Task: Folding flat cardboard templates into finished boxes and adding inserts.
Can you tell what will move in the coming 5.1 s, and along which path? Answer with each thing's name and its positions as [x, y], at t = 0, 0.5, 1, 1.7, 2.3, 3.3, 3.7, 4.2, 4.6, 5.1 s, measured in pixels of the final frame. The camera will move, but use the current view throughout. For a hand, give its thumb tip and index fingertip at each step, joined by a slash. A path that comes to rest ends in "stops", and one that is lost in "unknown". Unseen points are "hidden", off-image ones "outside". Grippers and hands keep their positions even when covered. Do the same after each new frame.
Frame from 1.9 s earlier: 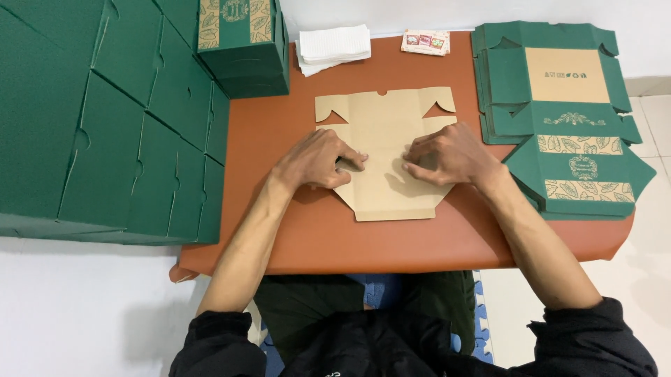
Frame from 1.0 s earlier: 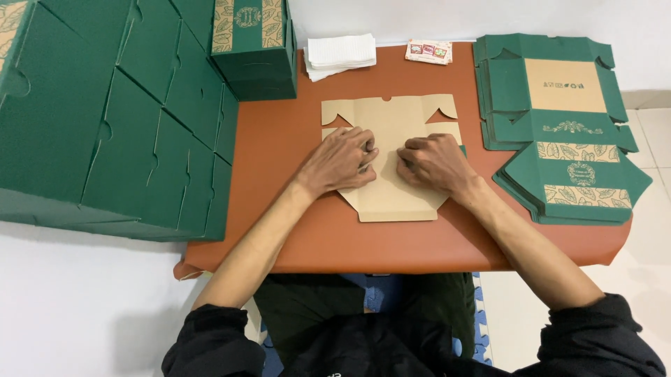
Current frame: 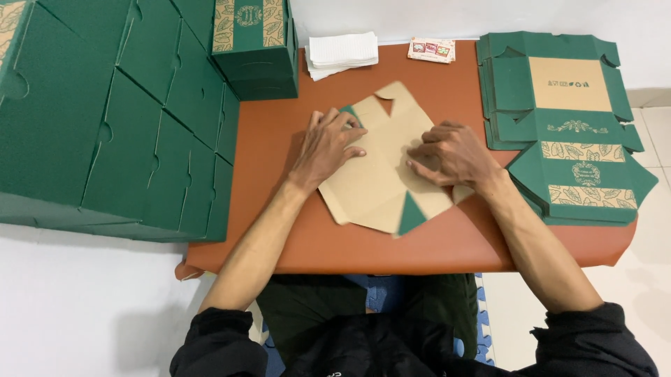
green and brown cardboard box template: [392, 160] [397, 180] [395, 172] [395, 156] stops
left hand: [363, 155]/[363, 135] [384, 216]/[397, 159] [355, 163]/[370, 136] [357, 124]/[363, 109] [390, 200]/[397, 175] [368, 176]/[352, 183] [371, 182]/[371, 184] [373, 205]/[385, 186] [371, 212]/[387, 194] [383, 206]/[383, 205]
right hand: [409, 163]/[415, 155] [403, 173]/[390, 132] [419, 151]/[421, 130] [435, 117]/[439, 102] [452, 225]/[468, 210] [420, 225]/[420, 220] [420, 223]/[420, 218] [410, 231]/[416, 212] [402, 247]/[396, 221] [434, 224]/[438, 211]

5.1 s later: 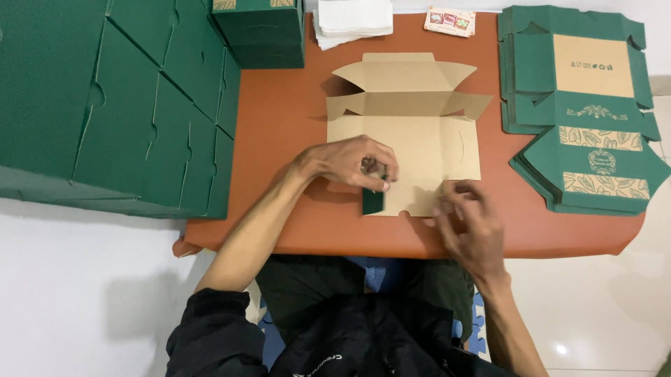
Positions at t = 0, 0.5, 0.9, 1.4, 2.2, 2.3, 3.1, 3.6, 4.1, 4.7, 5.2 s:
left hand: [386, 188]/[386, 187] [365, 198]/[358, 187] [377, 215]/[387, 173] [378, 164]/[388, 162] [377, 168]/[380, 150] [378, 177]/[379, 151] [383, 170]/[384, 169] [382, 185]/[395, 152] [380, 187]/[395, 152] [383, 183]/[398, 148] [392, 182]/[407, 149]
right hand: [437, 209]/[443, 196] [455, 202]/[444, 190] [418, 219]/[420, 183] [430, 158]/[429, 155] [400, 171]/[390, 147] [401, 170]/[390, 146] [421, 193]/[414, 183] [475, 124]/[470, 100] [466, 123]/[463, 93] [438, 140]/[432, 107] [425, 158]/[429, 130]

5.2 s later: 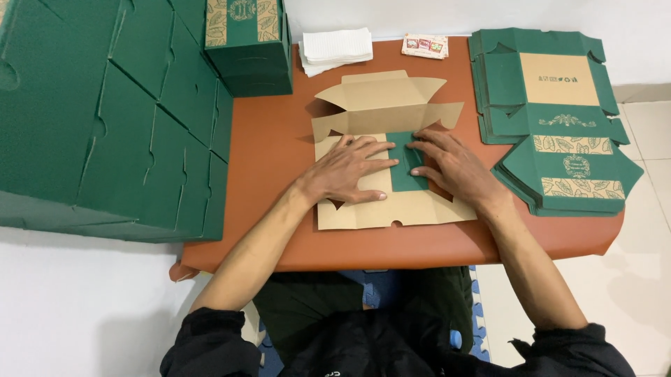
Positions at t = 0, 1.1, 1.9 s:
left hand: [382, 197]/[395, 164] [346, 120]/[339, 132] [353, 145]/[359, 133]
right hand: [413, 173]/[415, 146] [408, 170]/[401, 158] [400, 175]/[387, 165]

